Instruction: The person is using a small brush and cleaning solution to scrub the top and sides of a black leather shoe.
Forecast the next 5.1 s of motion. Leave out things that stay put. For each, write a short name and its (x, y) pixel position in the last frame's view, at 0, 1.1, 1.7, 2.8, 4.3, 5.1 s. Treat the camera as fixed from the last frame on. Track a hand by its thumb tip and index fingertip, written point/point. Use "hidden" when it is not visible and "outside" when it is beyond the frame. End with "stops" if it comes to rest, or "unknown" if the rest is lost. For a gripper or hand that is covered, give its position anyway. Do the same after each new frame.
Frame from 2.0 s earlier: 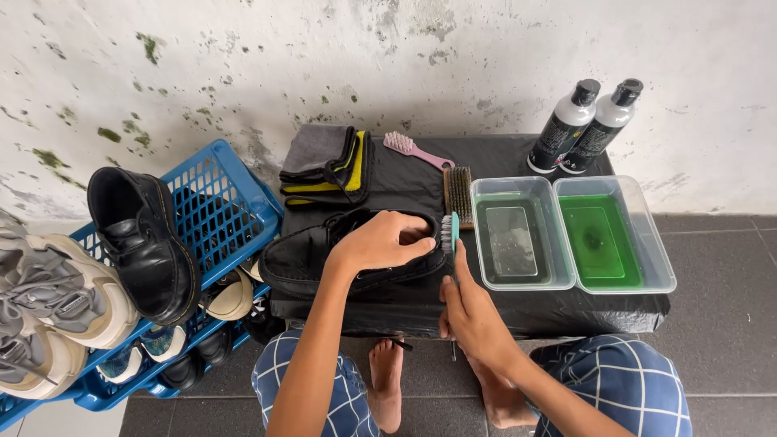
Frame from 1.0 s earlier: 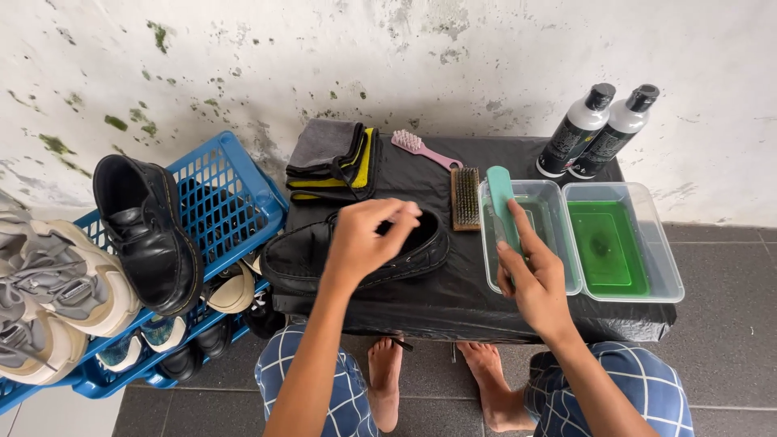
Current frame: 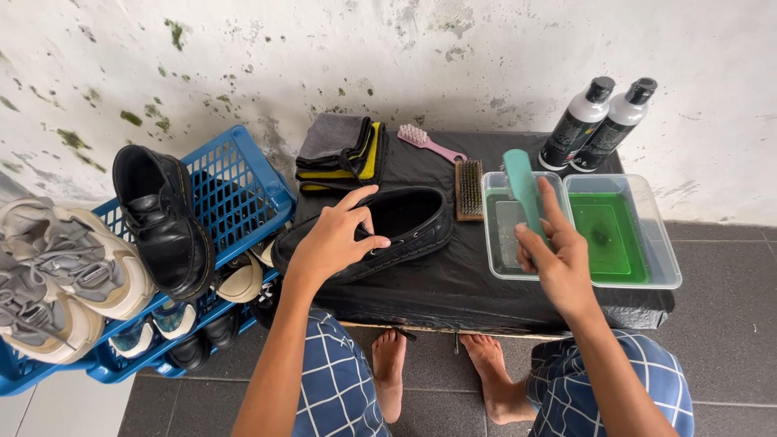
black leather shoe: (363, 237) (387, 242) (398, 235) stops
teal scrubbing brush: (526, 198) (517, 203) (442, 235) (435, 229) (433, 230) (417, 246)
left hand: (385, 242)/(367, 238) (389, 233)/(382, 230) (407, 203)/(405, 208) (393, 206)/(405, 210) (397, 216)/(404, 207) (393, 217)/(405, 212)
right hand: (524, 231)/(539, 184) (520, 235)/(533, 186) (444, 267)/(450, 227) (435, 260)/(441, 222) (432, 262)/(441, 223) (427, 281)/(420, 238)

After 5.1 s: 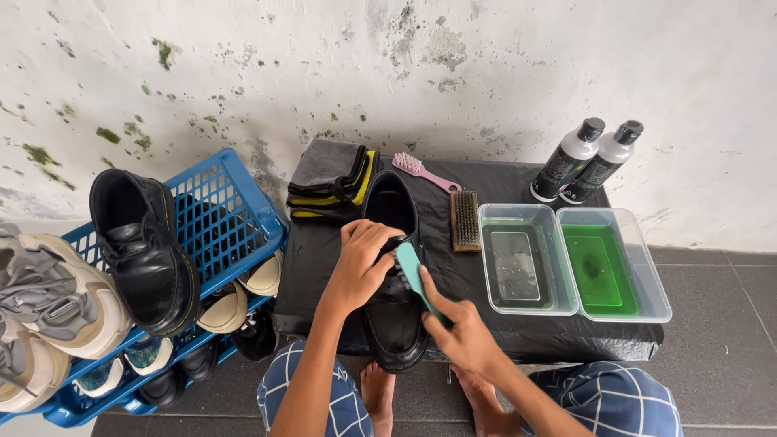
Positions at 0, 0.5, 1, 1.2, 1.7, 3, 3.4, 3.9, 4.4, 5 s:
teal scrubbing brush: (416, 278) (438, 271) (419, 263) (421, 273) (429, 267) (449, 305) (442, 301) (421, 344) (401, 301) (405, 296)
left hand: (393, 249)/(405, 243) (394, 250)/(404, 242) (396, 252)/(404, 243) (384, 248)/(406, 241) (388, 250)/(395, 239) (386, 255)/(389, 239) (385, 254)/(388, 238) (384, 256)/(387, 240) (383, 256)/(386, 240) (376, 250)/(388, 239)
right hand: (427, 315)/(419, 270) (440, 308)/(441, 263) (431, 306)/(424, 255) (431, 311)/(430, 267) (440, 304)/(435, 262) (449, 340)/(455, 292) (448, 342)/(450, 294) (441, 369)/(418, 326) (432, 316)/(397, 291) (443, 305)/(403, 287)

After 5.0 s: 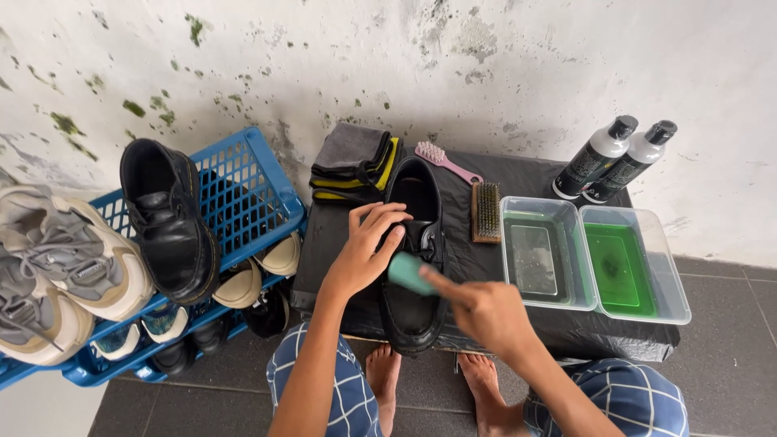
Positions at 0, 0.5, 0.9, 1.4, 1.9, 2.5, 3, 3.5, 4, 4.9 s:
black leather shoe: (414, 255) (413, 255) (413, 255) (413, 256) (418, 263) (404, 233) (408, 226) (405, 234) (415, 252) (401, 258)
teal scrubbing brush: (425, 280) (434, 297) (425, 308) (457, 298) (549, 267) (586, 257) (563, 264) (514, 274) (496, 273) (429, 246)
left hand: (400, 233)/(411, 223) (401, 231)/(411, 224) (401, 230)/(410, 225) (410, 237)/(407, 230) (428, 246)/(424, 240) (390, 193)/(384, 211) (417, 206)/(405, 210) (401, 230)/(439, 202) (391, 213)/(413, 197) (384, 230)/(383, 217)
right hand: (461, 292)/(424, 272) (465, 316)/(435, 289) (458, 322)/(422, 296) (476, 323)/(458, 283) (537, 287)/(558, 260) (562, 280)/(603, 257) (547, 286)/(576, 260) (516, 293)/(523, 265) (506, 297)/(500, 265) (445, 266)/(438, 264)

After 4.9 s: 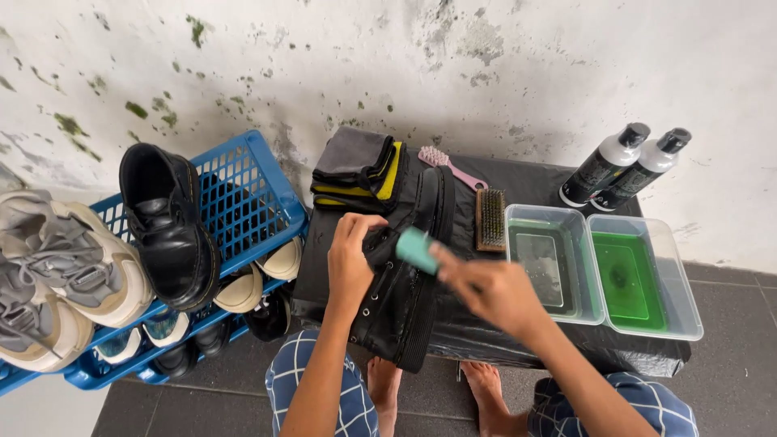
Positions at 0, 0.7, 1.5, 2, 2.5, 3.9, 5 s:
black leather shoe: (403, 269) (401, 269) (405, 272) (400, 268) (410, 272) (430, 273) (430, 275)
teal scrubbing brush: (432, 259) (440, 276) (445, 257) (430, 258) (442, 239) (462, 233) (445, 265)
left hand: (387, 241)/(385, 228) (390, 235)/(378, 231) (372, 242)/(361, 245) (363, 251)/(365, 275) (382, 265)/(390, 285) (382, 244)/(390, 243) (377, 244)/(382, 240)
right hand: (449, 281)/(441, 278) (453, 299)/(445, 297) (456, 280)/(448, 275) (436, 281)/(424, 275) (455, 263)/(438, 246) (478, 263)/(469, 233) (467, 303)/(446, 282)

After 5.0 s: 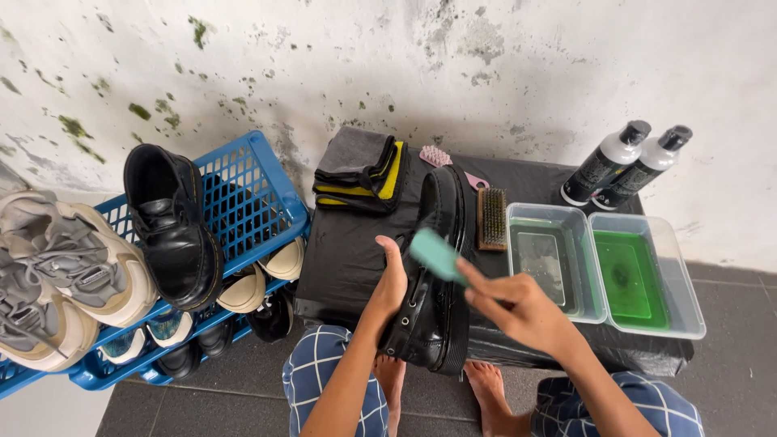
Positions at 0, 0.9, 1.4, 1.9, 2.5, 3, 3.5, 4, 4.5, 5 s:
teal scrubbing brush: (448, 262) (485, 236) (488, 237) (484, 235) (476, 237) (476, 239) (471, 261) (468, 298) (473, 280) (471, 273)
left hand: (380, 242)/(384, 238) (390, 255)/(381, 237) (382, 246)/(376, 236) (387, 255)/(378, 238) (389, 259)/(380, 240) (378, 247)/(378, 239) (370, 240)/(376, 237) (373, 243)/(372, 237) stops
right hand: (470, 300)/(449, 279) (496, 271)/(488, 245) (502, 268)/(493, 244) (496, 267)/(492, 239) (484, 273)/(480, 241) (484, 273)/(478, 241) (488, 292)/(473, 266) (491, 322)/(466, 304) (489, 305)/(471, 291) (490, 297)/(474, 278)

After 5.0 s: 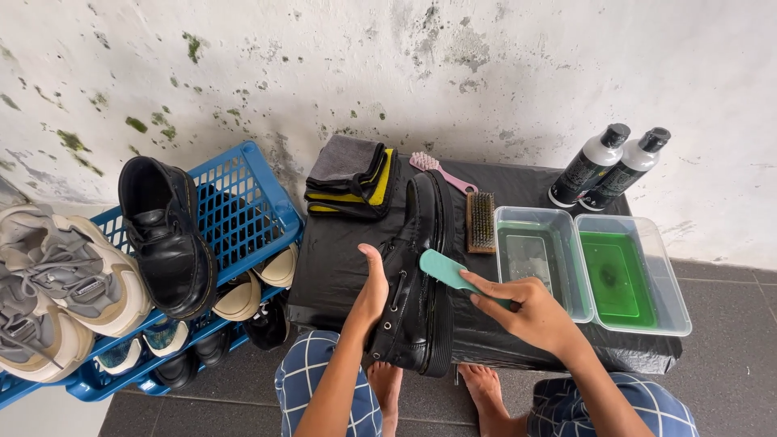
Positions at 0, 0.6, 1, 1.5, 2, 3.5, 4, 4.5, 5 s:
black leather shoe: (418, 274) (422, 275) (425, 277) (421, 274) (421, 274) (423, 281) (433, 282) (428, 280) (427, 274)
teal scrubbing brush: (460, 277) (473, 250) (468, 234) (473, 231) (470, 236) (456, 294) (475, 220) (468, 219) (464, 211)
left hand: (369, 250)/(367, 242) (380, 254)/(375, 243) (391, 248)/(395, 243) (388, 242)/(414, 282) (387, 241)/(402, 262) (412, 236)/(411, 251) (442, 242)/(433, 270) (419, 243)/(418, 263) (413, 242)/(415, 258)
right hand: (479, 300)/(464, 281) (485, 276)/(477, 253) (479, 264)/(470, 238) (481, 265)/(476, 232) (481, 271)/(477, 238) (466, 340)/(458, 285) (485, 255)/(480, 214) (474, 260)/(473, 214) (471, 247)/(471, 206)

